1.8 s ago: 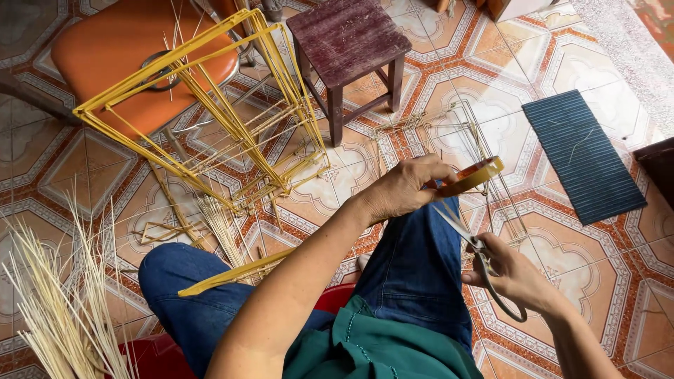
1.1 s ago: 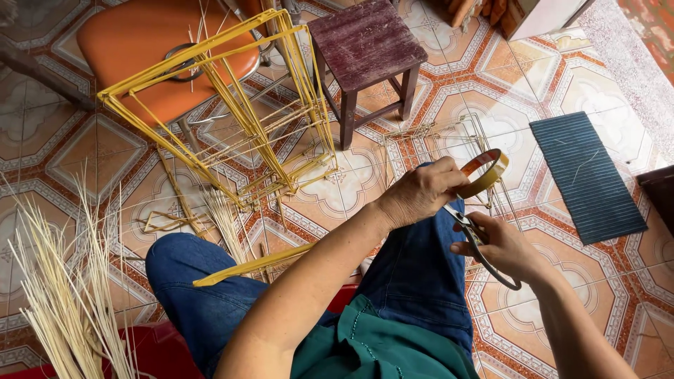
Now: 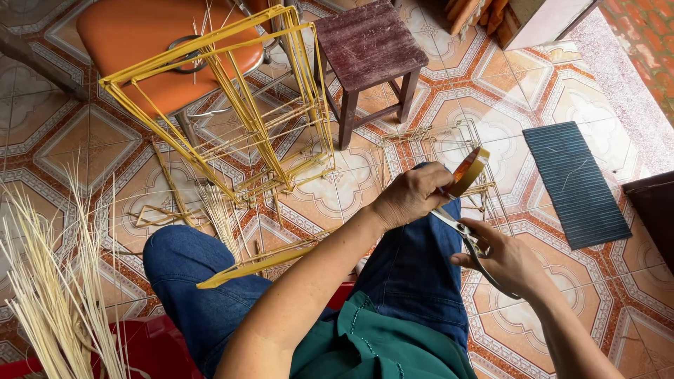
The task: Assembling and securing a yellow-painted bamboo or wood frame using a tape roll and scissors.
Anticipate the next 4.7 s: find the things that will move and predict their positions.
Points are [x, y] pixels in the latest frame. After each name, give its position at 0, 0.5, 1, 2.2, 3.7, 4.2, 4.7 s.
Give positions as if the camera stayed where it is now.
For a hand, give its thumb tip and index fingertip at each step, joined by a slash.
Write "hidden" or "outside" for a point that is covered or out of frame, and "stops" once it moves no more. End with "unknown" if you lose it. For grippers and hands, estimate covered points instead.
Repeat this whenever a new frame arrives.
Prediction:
yellow tape roll: [468, 173] [401, 115] [225, 200] [279, 259] hidden hidden hidden
metal scissors: [469, 236] [485, 220] [405, 190] [301, 69] [460, 225] [440, 226] [468, 208]
yellow-taped rectangular frame: [314, 248] [306, 241] [306, 241] [250, 154] [247, 119] stops
thin pale rectangular frame: [444, 187] [444, 187] [444, 187] [444, 187] [444, 187] [447, 191] [463, 178]
left hand: [449, 199]/[450, 187] [417, 156]/[414, 148] [256, 232]/[243, 220] [297, 279]/[290, 269] unknown
right hand: [448, 263]/[464, 222] [470, 235]/[482, 218] [412, 200]/[410, 178] [312, 82]/[308, 64] [454, 233]/[461, 230] [438, 235]/[446, 233] [458, 213]/[467, 212]

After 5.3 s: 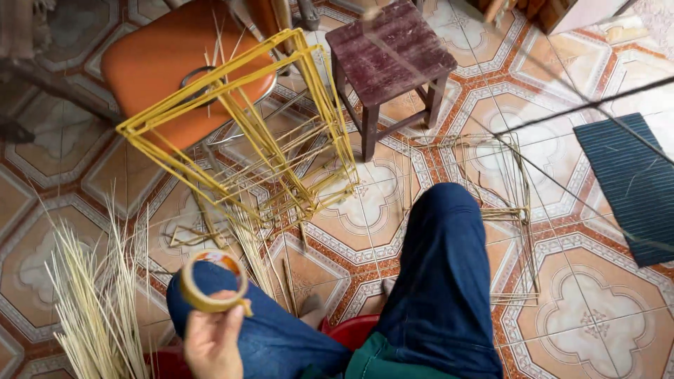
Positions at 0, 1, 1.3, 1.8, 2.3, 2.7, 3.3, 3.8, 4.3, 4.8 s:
yellow tape roll: [214, 280] [149, 271] [178, 280] [153, 271] [162, 268] [168, 259] [242, 254] [223, 245] [220, 236] [222, 235]
metal scissors: hidden [419, 186] [394, 182] [386, 190] [375, 185] [324, 184] [257, 224] [242, 219] [237, 211] [240, 211]
thin pale rectangular frame: [548, 116] [302, 224] [318, 211] [299, 216] [290, 216] [263, 220] [210, 249] [274, 220] [284, 204] [307, 205]
left hand: [240, 309]/[229, 295] [173, 280]/[156, 270] [197, 280]/[186, 273] [173, 272]/[158, 268] [185, 266]/[172, 260] [190, 259]/[176, 251] [242, 286]/[245, 263] [187, 246]/[191, 225] [191, 235]/[193, 217] [209, 232]/[202, 227]
right hand: [622, 218]/[643, 200] [418, 211]/[411, 195] [394, 204]/[386, 182] [386, 206]/[380, 188] [372, 204]/[370, 184] [319, 197]/[321, 190] [251, 243]/[243, 227] [234, 237]/[230, 227] [231, 229]/[227, 219] [237, 229]/[232, 217]

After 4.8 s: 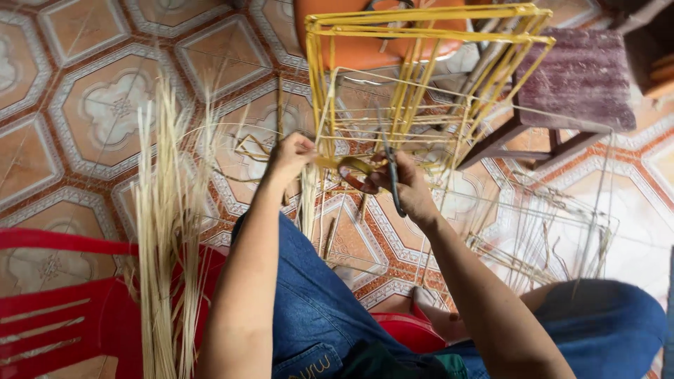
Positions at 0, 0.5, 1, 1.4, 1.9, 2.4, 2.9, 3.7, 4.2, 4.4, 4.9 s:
yellow tape roll: [357, 174] [610, 245] [626, 253] [609, 254] [600, 250] [591, 254] [582, 250] outside outside outside [541, 363]
metal scissors: [390, 160] [650, 224] [649, 225] [629, 228] [622, 223] [613, 225] [601, 226] outside outside outside [581, 351]
thin pale rectangular frame: [453, 189] [436, 200] [446, 204] [444, 205] [450, 204] [443, 202] [432, 195] [498, 219] [542, 299] [476, 330] [425, 328]
left hand: [315, 156]/[310, 148] [311, 161]/[306, 153] [313, 161]/[307, 155] [314, 160]/[309, 156] [400, 183]/[409, 180] [470, 199]/[461, 189] [538, 233]/[552, 230] outside outside outside [480, 351]/[504, 352]
right hand: [376, 177]/[378, 161] [624, 246]/[626, 224] [616, 242]/[651, 242] [596, 240]/[630, 242] [600, 240]/[621, 236] [584, 237]/[611, 242] [576, 238]/[598, 237] outside outside outside outside/[552, 354]

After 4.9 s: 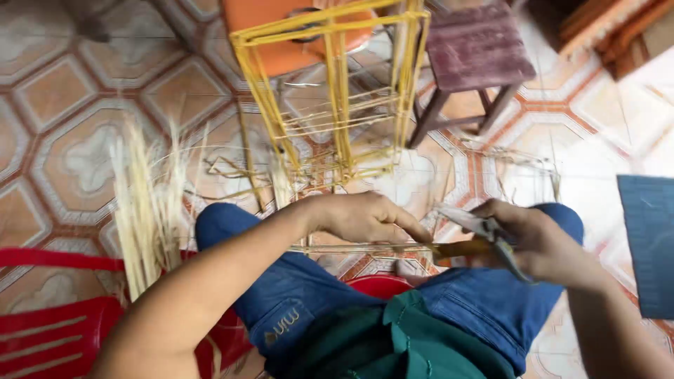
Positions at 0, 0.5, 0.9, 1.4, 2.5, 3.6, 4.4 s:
yellow tape roll: [463, 251] [472, 260] [567, 257] [557, 244] [489, 188] [315, 198] [614, 232]
metal scissors: [489, 230] [507, 268] [627, 250] [581, 225] [563, 132] [355, 160] [630, 200]
thin pale rectangular frame: [363, 248] [396, 231] [395, 232] [411, 229] [402, 200] [409, 215] [405, 217]
left hand: [408, 251]/[432, 251] [412, 239]/[415, 236] [409, 239]/[409, 233] [416, 239]/[419, 225] [375, 158]/[360, 180] [249, 199]/[249, 209] [226, 186]/[231, 194]
right hand: [473, 270]/[470, 241] [478, 289]/[478, 248] [589, 273]/[591, 246] [553, 246]/[569, 224] [568, 193]/[521, 158] [345, 191]/[335, 179] [605, 225]/[624, 217]

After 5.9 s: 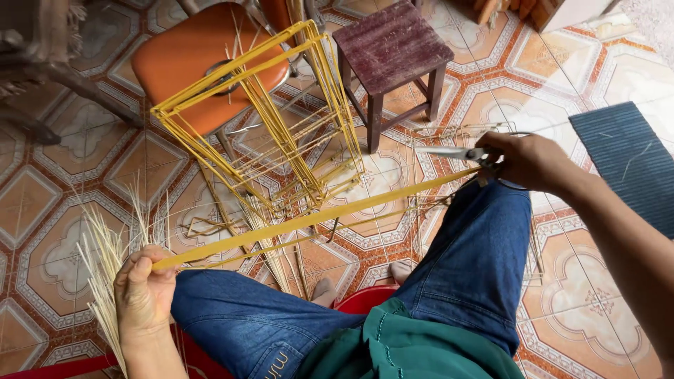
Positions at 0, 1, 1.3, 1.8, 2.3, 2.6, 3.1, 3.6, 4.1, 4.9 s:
yellow tape roll: [493, 172] [498, 185] [482, 188] [456, 165] [399, 150] [356, 205] [346, 228] [367, 239] [527, 195] [513, 205]
metal scissors: [476, 155] [474, 171] [461, 177] [508, 116] [442, 102] [402, 151] [372, 173] [392, 187] [544, 152] [495, 168]
thin pale rectangular frame: [332, 226] [339, 225] [333, 224] [342, 222] [363, 225] [401, 225] [405, 241] [384, 260] [387, 246] [395, 240]
left hand: [149, 264]/[159, 262] [369, 232]/[383, 197] [428, 207]/[421, 203] [384, 199]/[375, 212] [333, 195]/[337, 215] [297, 246]/[304, 261] [320, 257]/[323, 251] [291, 280]/[293, 283] [267, 280]/[267, 284] [320, 265]/[323, 252]
right hand: [479, 173]/[480, 151] [475, 191]/[482, 166] [473, 193]/[459, 161] [488, 160]/[471, 137] [441, 118]/[418, 117] [398, 181]/[380, 173] [363, 198]/[354, 192] [388, 222]/[373, 208] [531, 185]/[522, 165] [490, 197]/[514, 182]

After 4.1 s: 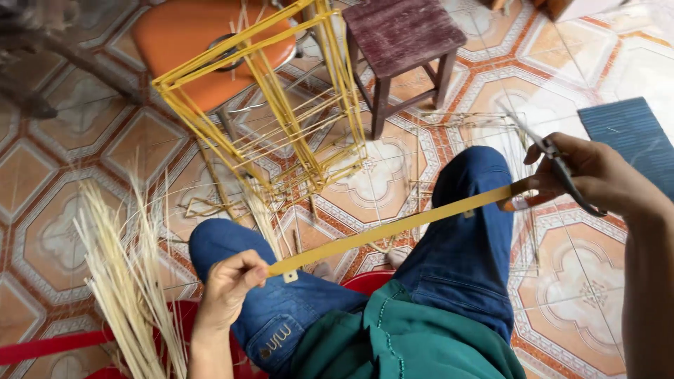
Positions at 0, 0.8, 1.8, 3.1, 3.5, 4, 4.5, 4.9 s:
yellow tape roll: [530, 193] [514, 202] [496, 213] [240, 251] [386, 213] [555, 188] [555, 197] [547, 201]
metal scissors: [550, 149] [498, 164] [510, 178] [257, 198] [424, 168] [556, 150] [545, 149] [534, 153]
thin pale rectangular frame: [384, 240] [393, 233] [366, 241] [342, 224] [275, 233] [338, 221] stops
left hand: [262, 270]/[263, 274] [317, 257]/[320, 244] [463, 217]/[455, 218] [168, 257]/[192, 247] [152, 282]/[166, 276] [153, 278]/[165, 282] [161, 272]/[171, 275] [163, 268]/[170, 267]
right hand: [534, 183]/[526, 162] [491, 193]/[515, 179] [507, 206]/[497, 191] [256, 240]/[246, 222] [415, 215]/[401, 193] [554, 171]/[564, 160] [527, 181]/[554, 171] [520, 184]/[542, 168]

